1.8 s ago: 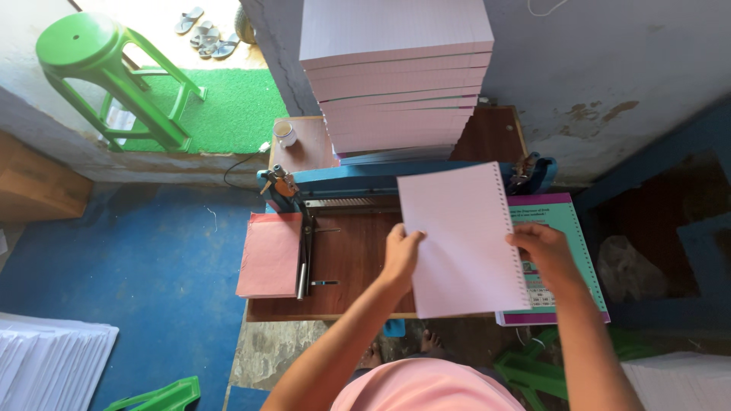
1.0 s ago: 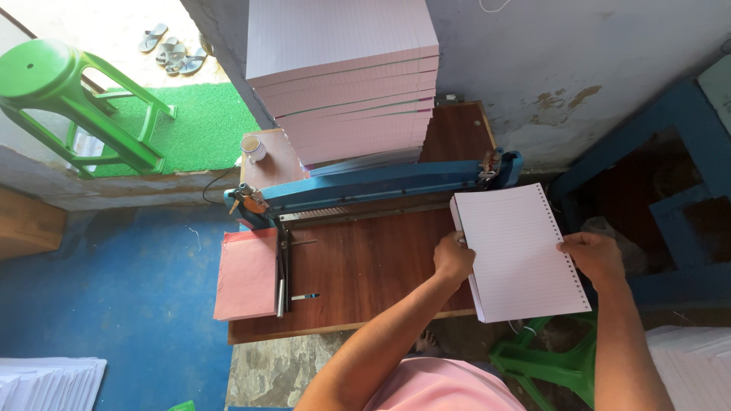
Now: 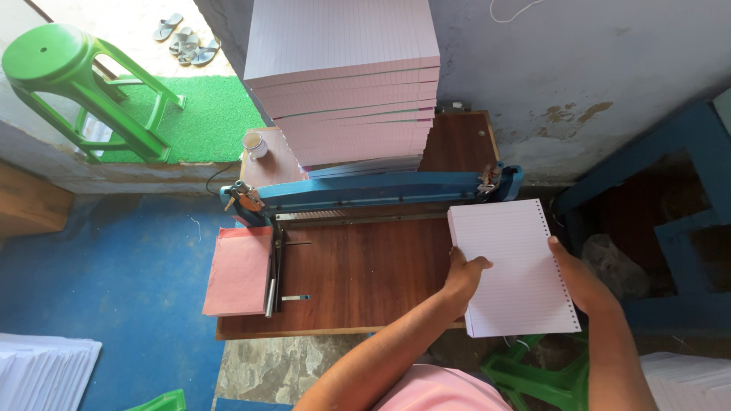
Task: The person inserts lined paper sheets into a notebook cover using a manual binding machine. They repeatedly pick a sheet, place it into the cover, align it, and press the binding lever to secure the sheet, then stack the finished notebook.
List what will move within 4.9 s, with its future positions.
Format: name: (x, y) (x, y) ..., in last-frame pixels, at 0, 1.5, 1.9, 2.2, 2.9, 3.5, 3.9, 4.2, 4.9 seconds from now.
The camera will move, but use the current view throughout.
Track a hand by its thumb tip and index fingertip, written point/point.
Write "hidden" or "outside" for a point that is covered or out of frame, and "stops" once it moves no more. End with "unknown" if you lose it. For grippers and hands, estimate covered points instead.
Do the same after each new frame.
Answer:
bunch of lined paper sheets: (340, 29) (349, 29) (351, 22) (355, 22) (345, 27) (346, 29) (346, 31) (347, 32) (361, 44)
left hand: (489, 264)/(455, 250) (395, 228)/(384, 215) (395, 228)/(384, 216) (394, 230)/(383, 219) (372, 138)/(386, 130) (366, 87)/(374, 79) (369, 83)/(378, 77) (361, 90)/(368, 80) (299, 102)/(293, 79)
right hand: (551, 241)/(550, 261) (407, 60)/(412, 54) (412, 57)/(415, 47) (413, 56)/(416, 44) (408, 53)/(414, 57) (405, 67)/(407, 65) (402, 83)/(401, 63) (405, 72)/(407, 66) (427, 85)/(430, 81)

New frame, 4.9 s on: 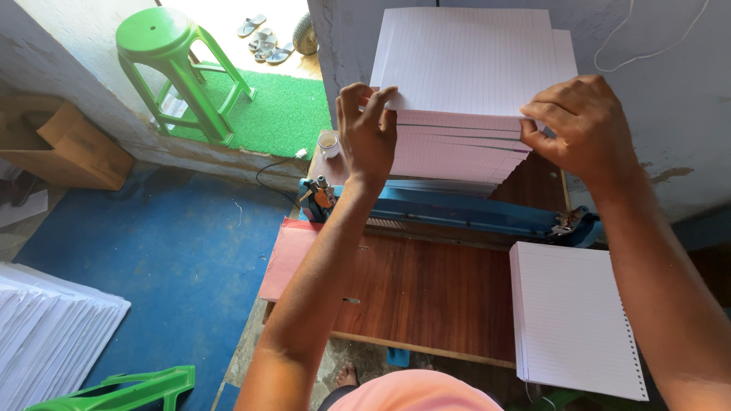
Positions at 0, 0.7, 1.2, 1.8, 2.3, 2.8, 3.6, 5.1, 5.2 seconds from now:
bunch of lined paper sheets: (471, 69) (495, 105) (452, 206) (424, 250) (424, 250) (426, 249) (424, 253) (417, 270) (417, 269)
left hand: (389, 112)/(392, 89) (392, 126)/(391, 117) (369, 189)/(365, 183) (368, 244)/(368, 239) (367, 245)/(372, 239) (368, 241)/(373, 240) (364, 240)/(371, 242) (354, 266)/(365, 271) (356, 261)/(367, 266)
right hand: (523, 117)/(529, 114) (613, 123)/(610, 119) (537, 196)/(541, 192) (481, 254)/(485, 233) (484, 253)/(479, 246) (491, 251)/(481, 244) (498, 258)/(494, 253) (472, 298)/(473, 292) (471, 295)/(472, 290)

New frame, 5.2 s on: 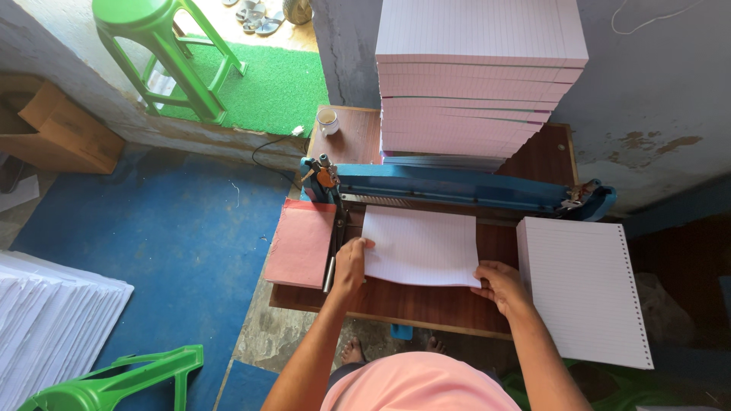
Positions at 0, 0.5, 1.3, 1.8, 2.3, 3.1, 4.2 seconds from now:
bunch of lined paper sheets: (420, 247) (413, 242) (399, 240) (395, 237) (400, 239) stops
left hand: (359, 241)/(370, 245) (376, 254)/(374, 246) (381, 257)/(379, 269) (372, 253)/(372, 267) (384, 254)/(377, 261) (389, 252)/(382, 260) (389, 251)/(381, 258)
right hand: (474, 270)/(475, 265) (464, 265)/(465, 258) (453, 262)/(452, 255) (436, 275)/(448, 253) (440, 278)/(452, 258) (444, 274)/(460, 252) (442, 276)/(461, 250)

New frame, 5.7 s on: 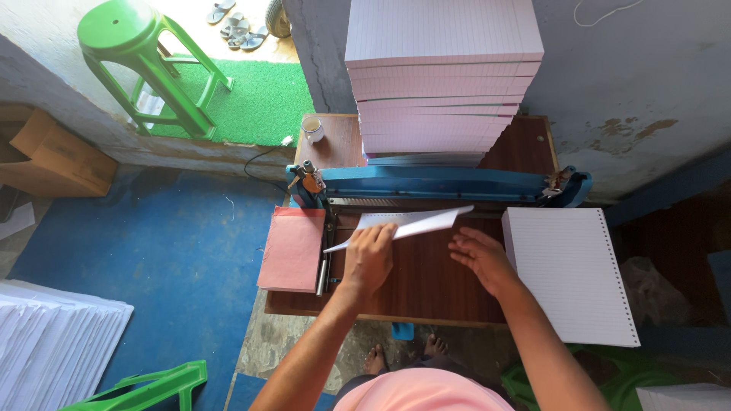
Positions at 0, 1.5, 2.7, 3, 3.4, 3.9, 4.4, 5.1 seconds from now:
bunch of lined paper sheets: (402, 225) (564, 273) (565, 275) (565, 275) (565, 275) (560, 274) stops
left hand: (385, 239)/(393, 225) (521, 264)/(509, 265) (520, 275)/(496, 261) (532, 276)/(510, 264) (538, 276)/(491, 260) (474, 241)/(448, 229) (436, 237)/(420, 228) (432, 241)/(416, 232)
right hand: (464, 235)/(460, 228) (602, 268)/(602, 267) (593, 271)/(596, 271) (592, 254)/(587, 261) (591, 253)/(586, 263) (564, 147)/(585, 130) (490, 63)/(495, 50) (497, 58)/(498, 48)

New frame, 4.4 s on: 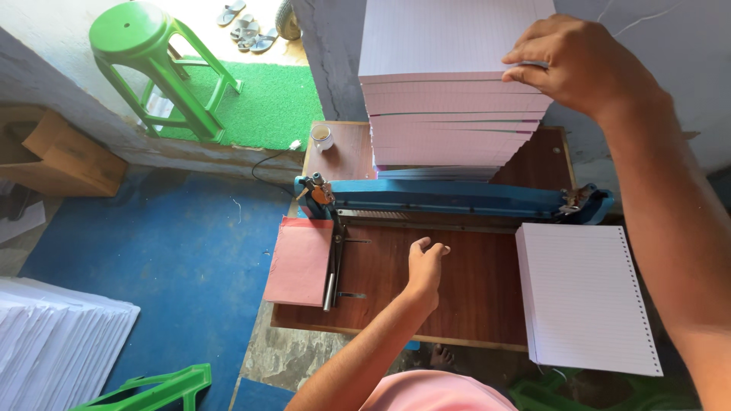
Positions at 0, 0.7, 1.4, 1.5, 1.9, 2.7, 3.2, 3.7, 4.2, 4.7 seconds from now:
bunch of lined paper sheets: (457, 33) (457, 26) (453, 33) (451, 37) (455, 50) (457, 48) (475, 74) (449, 157) (409, 258) (409, 262)
left hand: (446, 250)/(429, 239) (442, 253)/(425, 243) (445, 223)/(453, 222) (443, 202)/(452, 201) (410, 104)/(424, 102) (417, 92)/(431, 96) (400, 88)/(407, 96) (374, 198)/(378, 198) (364, 287)/(368, 284) (368, 281)/(373, 280)
right hand: (507, 75)/(513, 61) (514, 70)/(516, 58) (510, 63)/(515, 74) (502, 73)/(508, 83) (515, 89)/(533, 78) (548, 82)/(541, 92) (566, 120)/(558, 132) (521, 220)/(507, 219) (475, 289)/(469, 296) (464, 286)/(457, 293)

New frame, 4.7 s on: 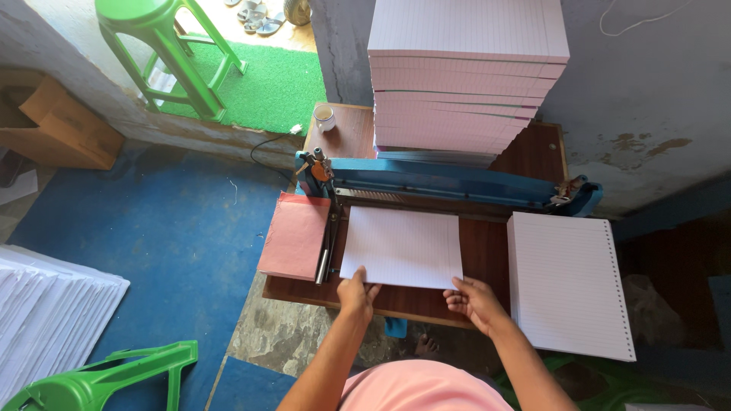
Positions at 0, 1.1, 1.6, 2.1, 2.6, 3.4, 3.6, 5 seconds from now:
bunch of lined paper sheets: (402, 248) (391, 235) (394, 236) (398, 236) (398, 235) (400, 236) (400, 237) (405, 233)
left hand: (361, 265)/(365, 266) (354, 260)/(358, 259) (358, 260)/(363, 260) (362, 261)/(367, 261) (364, 261)/(369, 261) (364, 263)/(370, 262) (363, 262)/(369, 261) (392, 248)/(397, 236)
right hand: (454, 275)/(446, 282) (437, 256)/(431, 263) (444, 247)/(443, 247) (451, 253)/(452, 245) (451, 251)/(451, 243) (452, 252)/(454, 246) (452, 251)/(454, 244) (475, 238)/(462, 246)

